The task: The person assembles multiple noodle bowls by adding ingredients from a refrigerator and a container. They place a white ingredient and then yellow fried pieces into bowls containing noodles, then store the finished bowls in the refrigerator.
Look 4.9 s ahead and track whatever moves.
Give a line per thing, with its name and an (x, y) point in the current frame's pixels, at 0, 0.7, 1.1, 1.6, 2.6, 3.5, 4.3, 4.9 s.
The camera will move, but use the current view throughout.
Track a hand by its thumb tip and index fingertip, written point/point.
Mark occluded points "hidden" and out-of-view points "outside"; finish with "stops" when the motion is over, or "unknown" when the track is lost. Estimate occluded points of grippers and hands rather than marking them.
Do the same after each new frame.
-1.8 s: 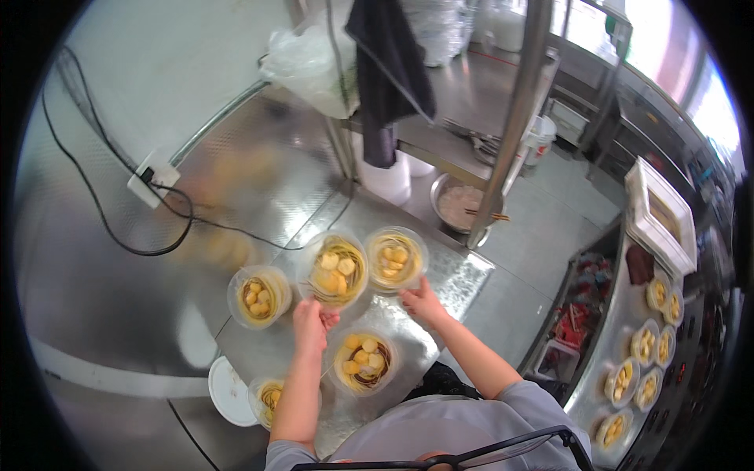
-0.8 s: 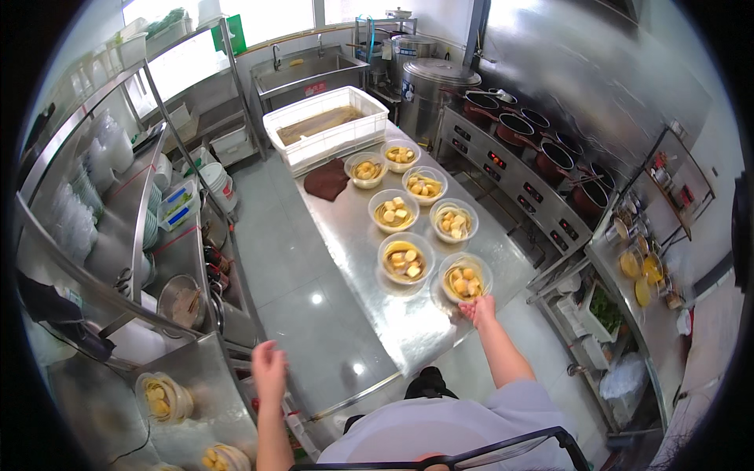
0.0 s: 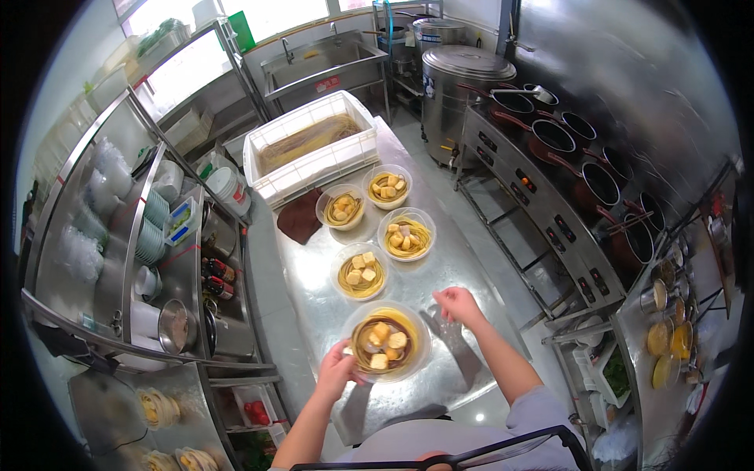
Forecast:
clear bowl of noodles with fried pieces: (360, 273) (362, 279) (306, 336) (229, 456) (190, 470) (181, 462) (172, 462) (172, 462)
clear bowl of noodles with fried pieces: (406, 237) (380, 248) (306, 327) (224, 452) (184, 467) (173, 462) (185, 457) hidden
clear bowl of noodles with fried pieces: (342, 208) (342, 208) (342, 208) (360, 242) (255, 317) (197, 444) (191, 442) hidden
clear bowl of noodles with fried pieces: (388, 186) (388, 186) (388, 186) (395, 208) (280, 267) (190, 399) (191, 390) (195, 444)
left hand: (355, 358)/(357, 341) (360, 285)/(360, 280) (308, 344)/(308, 341) (243, 459)/(241, 454) outside/(198, 469) outside outside (218, 468)/(218, 465)
right hand: (435, 295)/(437, 299) (406, 254)/(404, 244) (369, 208)/(389, 195) (387, 236)/(392, 221) (289, 285)/(286, 285) (214, 429)/(205, 417) (199, 376)/(198, 377) (194, 426)/(195, 424)

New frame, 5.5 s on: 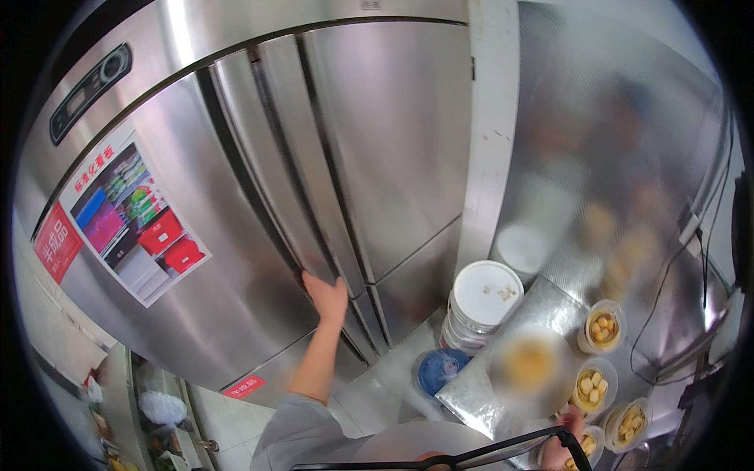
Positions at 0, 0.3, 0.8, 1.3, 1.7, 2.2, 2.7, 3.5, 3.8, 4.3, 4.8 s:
dark brown cloth: hidden hidden hidden hidden hidden hidden hidden hidden outside (468, 442) (372, 300)
steel fridge door with poster: (183, 235) (200, 225) (122, 373) stops
plain steel fridge door: (395, 147) (395, 147) (396, 146) (474, 178) (515, 165) (522, 166) stops
left hand: (337, 279)/(310, 268) (353, 314)/(326, 298) (353, 458)/(342, 445) (351, 448)/(345, 442) (342, 398)/(342, 393) (533, 412)/(543, 412) unknown
right hand: (562, 420)/(574, 410) (435, 350)/(432, 339) (332, 245)/(345, 226) (454, 296)/(461, 275) (464, 355)/(503, 336) outside unknown

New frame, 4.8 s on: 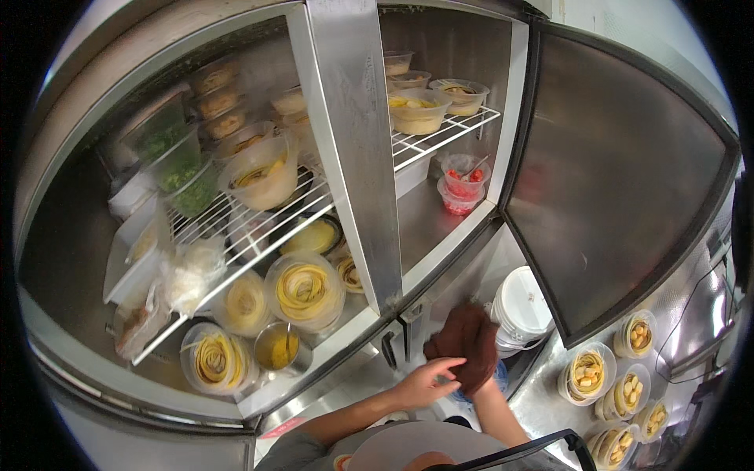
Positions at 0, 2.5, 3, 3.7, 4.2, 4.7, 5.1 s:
dark brown cloth: (465, 344) (438, 27) (433, 30) (427, 34) (515, 270) (654, 405) (630, 320)
left hand: (456, 388)/(465, 361) (367, 245)/(324, 229) (370, 247)/(324, 234) (366, 240)/(324, 223) (349, 216)/(314, 201) (354, 211)/(320, 194) (366, 221)/(327, 200)
right hand: (476, 327)/(467, 314) outside (301, 7)/(279, 7) (450, 5)/outside (542, 255)/(536, 258) (673, 396)/(666, 396) (674, 325)/(682, 328)

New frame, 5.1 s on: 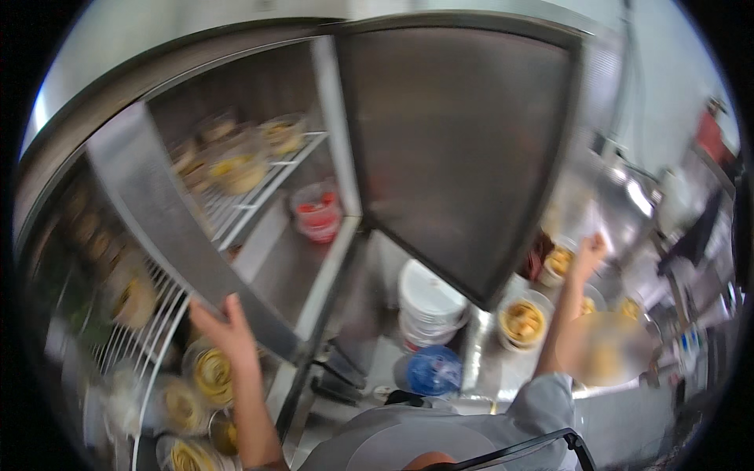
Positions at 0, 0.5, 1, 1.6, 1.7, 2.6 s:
clear bowl of yellow noodles with pale cubes: (237, 166) (237, 166) (245, 173) (291, 284) (286, 289) (272, 267)
clear bowl of mixed noodles: (283, 133) (283, 133) (283, 133) (283, 133) (283, 133) (329, 182)
clear bowl of yellow and dark noodles: (132, 294) (132, 294) (126, 306) (130, 311) (130, 312) (133, 318)
left hand: (230, 297)/(193, 292) (216, 325)/(185, 308) (144, 338)/(124, 326) (143, 331)/(124, 321) (142, 333)/(124, 324) (146, 339)/(131, 339)
right hand: (586, 236)/(597, 233) (303, 184)/(300, 182) (283, 156)/(278, 161) (309, 277)/(306, 274) (305, 285)/(305, 276) (356, 196)/(361, 180)

